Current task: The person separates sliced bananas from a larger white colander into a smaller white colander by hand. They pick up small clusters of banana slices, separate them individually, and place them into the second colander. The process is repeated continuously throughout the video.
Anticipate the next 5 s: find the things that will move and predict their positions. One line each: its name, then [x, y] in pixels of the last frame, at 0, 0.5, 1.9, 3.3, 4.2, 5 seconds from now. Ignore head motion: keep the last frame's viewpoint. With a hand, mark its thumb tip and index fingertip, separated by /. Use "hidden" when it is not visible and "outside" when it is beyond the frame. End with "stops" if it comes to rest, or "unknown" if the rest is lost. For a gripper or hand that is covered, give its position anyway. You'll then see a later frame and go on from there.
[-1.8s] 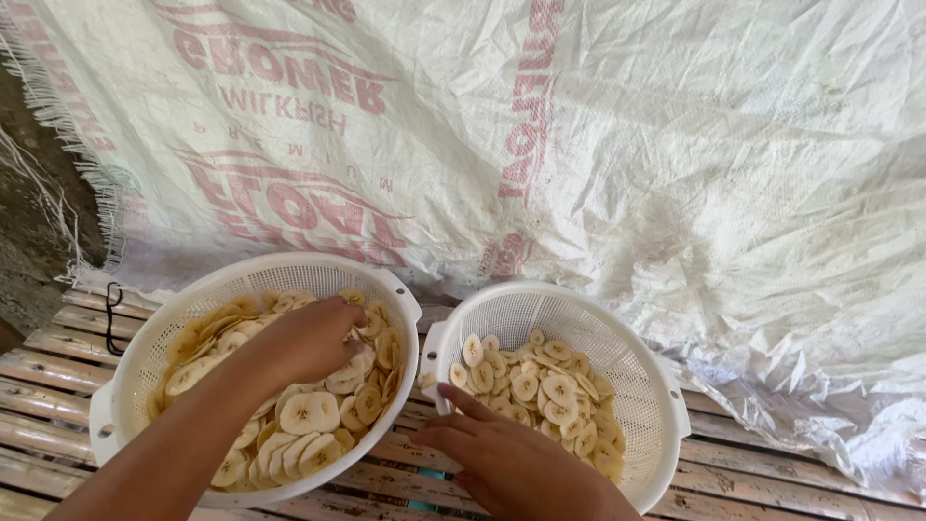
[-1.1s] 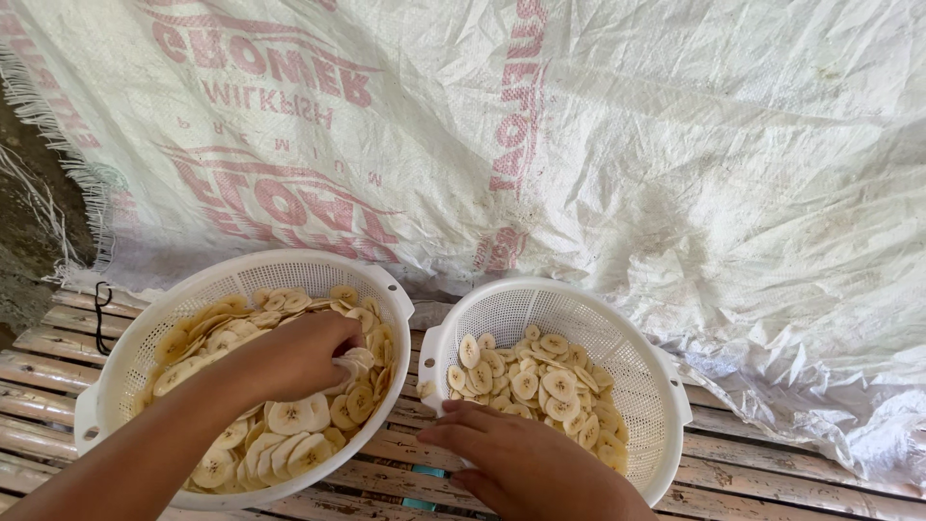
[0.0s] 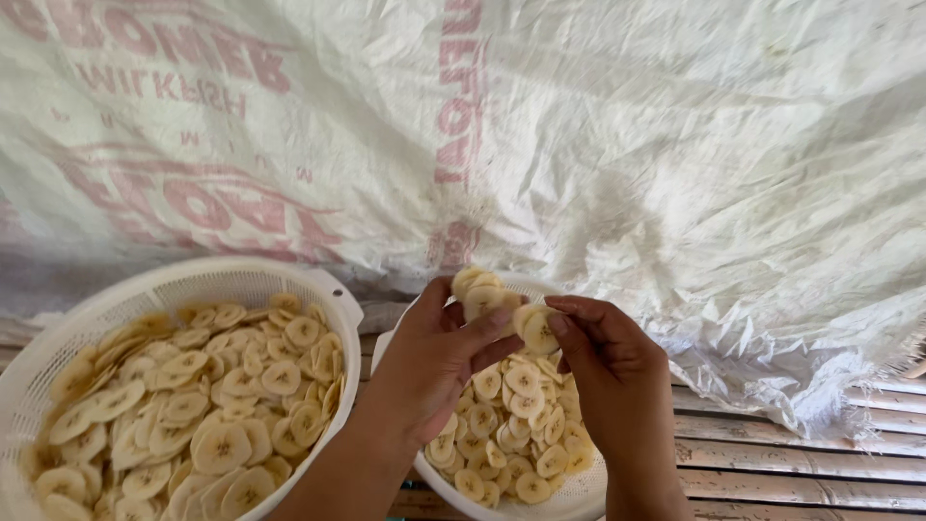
cluster of banana slices: [485, 295] [452, 284] [468, 299] [483, 298] [478, 304] [483, 306]
left hand: [503, 306]/[494, 281] [483, 296]/[465, 274] [506, 313]/[485, 288] [510, 309]/[505, 285] [509, 324]/[502, 296] [505, 318]/[503, 290]
right hand: [558, 324]/[553, 305] [562, 315]/[555, 290] [564, 337]/[555, 313] [547, 331]/[559, 299] [538, 328]/[533, 310] [583, 309]/[583, 288]

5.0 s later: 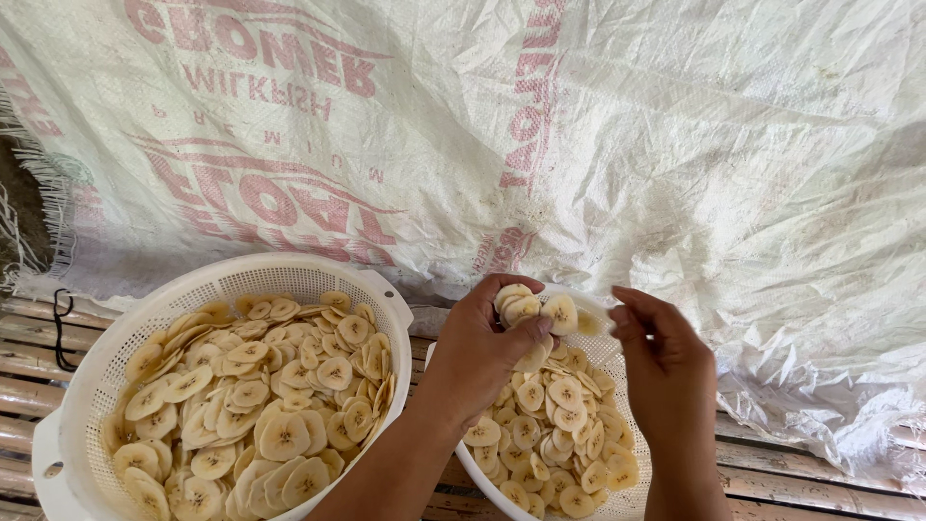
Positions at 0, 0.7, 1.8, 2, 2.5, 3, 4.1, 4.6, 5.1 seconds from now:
cluster of banana slices: [524, 310] [516, 307] [513, 283] [510, 284] [559, 315] [524, 288] [559, 328] [546, 317] hidden
left hand: [546, 321]/[542, 296] [502, 304]/[509, 267] [526, 299]/[527, 256] [498, 287]/[519, 256] [554, 315]/[580, 295] [507, 290]/[528, 272] [547, 316]/[560, 310] [536, 324]/[547, 297] [397, 268]/[407, 251]
right hand: [617, 317]/[618, 298] [543, 369]/[543, 331] [592, 335]/[587, 317] [585, 338]/[577, 327] [562, 345]/[577, 308] [606, 331]/[597, 316] [585, 344]/[581, 322] [585, 342]/[580, 312] [590, 337]/[577, 326]

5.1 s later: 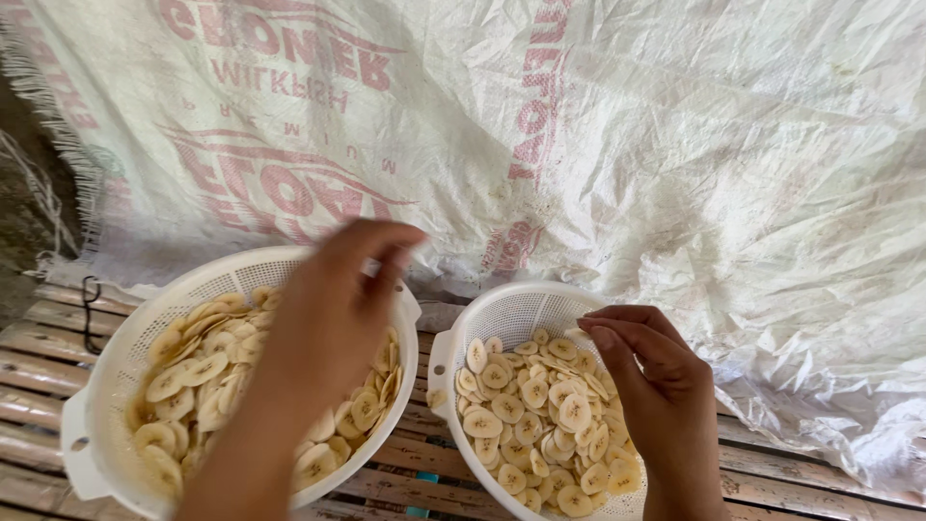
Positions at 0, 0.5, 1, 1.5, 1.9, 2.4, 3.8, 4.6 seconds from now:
cluster of banana slices: hidden [241, 380] [250, 376] [242, 363] [237, 353] [204, 277] [497, 303] [508, 301]
left hand: [408, 264]/[418, 248] [191, 403]/[266, 333] [224, 421]/[276, 345] [192, 403]/[253, 353] [251, 355]/[284, 318] [191, 266]/[213, 259] [489, 330]/[493, 292] [499, 330]/[511, 299]
right hand: [602, 336]/[588, 325] [602, 332]/[593, 316] [601, 331]/[595, 318] [602, 331]/[593, 316] [602, 331]/[594, 314] [599, 331]/[589, 315] [614, 326]/[605, 301] [605, 333]/[595, 310]

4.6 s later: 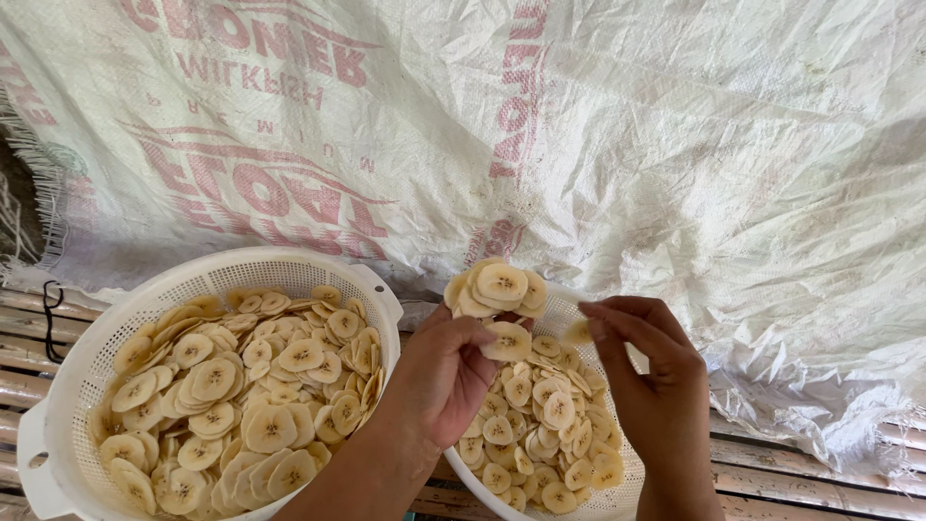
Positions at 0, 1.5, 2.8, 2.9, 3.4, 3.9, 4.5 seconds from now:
cluster of banana slices: [495, 298] [521, 327] [507, 315] [506, 315] [489, 300] [490, 307] [494, 310]
left hand: [486, 328]/[497, 296] [512, 318]/[537, 321] [513, 319]/[516, 302] [512, 317]/[517, 303] [489, 306]/[492, 290] [503, 316]/[505, 299] [491, 310]/[506, 298]
right hand: [590, 330]/[581, 306] [557, 341]/[555, 307] [557, 340]/[563, 312] [558, 340]/[565, 324] [585, 329]/[581, 305] [573, 340]/[565, 317] [566, 339]/[562, 314]

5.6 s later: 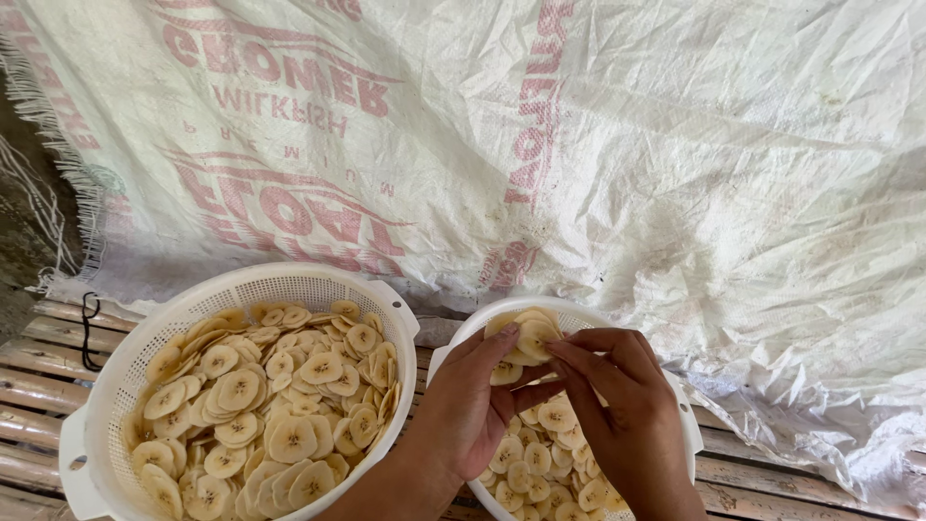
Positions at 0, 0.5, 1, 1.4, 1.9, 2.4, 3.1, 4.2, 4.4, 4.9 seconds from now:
left hand: [506, 326]/[534, 325] [489, 318]/[523, 313] [513, 336]/[542, 334] [487, 320]/[519, 307] [500, 333]/[533, 331] [487, 326]/[518, 321] [498, 326]/[535, 329] [497, 332]/[528, 326] [486, 329]/[519, 316] [519, 366]/[546, 326]
right hand: [561, 371]/[554, 341] [579, 370]/[572, 339] [556, 376]/[550, 343] [601, 354]/[592, 338] [552, 383]/[541, 348] [598, 347]/[591, 324] [574, 359]/[565, 336] [541, 386]/[543, 368] [558, 381]/[555, 367] [546, 385]/[541, 343]

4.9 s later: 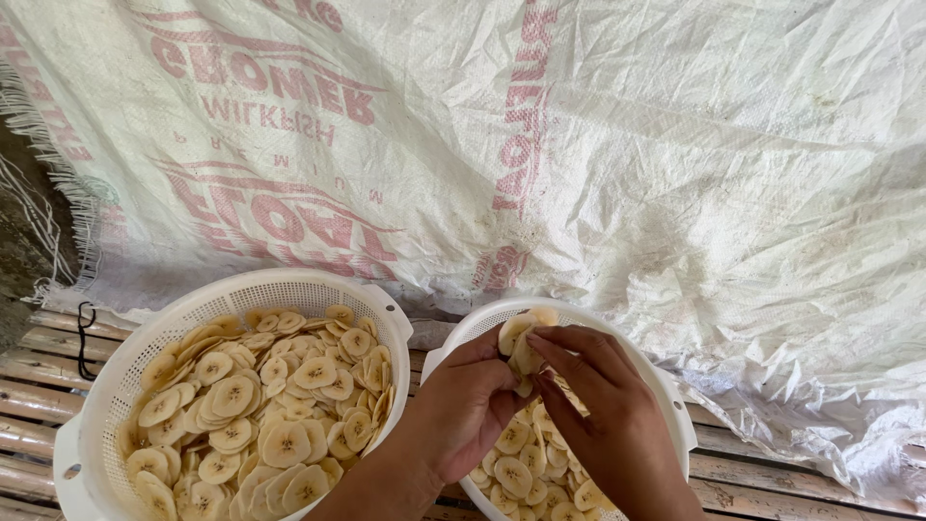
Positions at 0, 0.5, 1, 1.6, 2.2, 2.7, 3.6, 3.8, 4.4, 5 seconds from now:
cluster of banana slices: [527, 340] [523, 344] [476, 310] [496, 323] [490, 312] [509, 320] [546, 351] [539, 366] stops
left hand: [516, 366]/[543, 326] [506, 345]/[534, 328] [460, 312]/[477, 287] [480, 327]/[503, 300] [476, 319]/[495, 294] [515, 338]/[518, 307] [542, 368]/[558, 347] [552, 386]/[563, 353] [524, 356]/[549, 331] [522, 352]/[540, 336]
right hand: [543, 384]/[537, 343] [614, 357]/[612, 327] [596, 349]/[584, 322] [531, 380]/[526, 348] [574, 361]/[565, 345] [549, 363]/[557, 333] [564, 367]/[558, 327] [559, 371]/[552, 348] [605, 348]/[602, 323] [560, 370]/[561, 352]

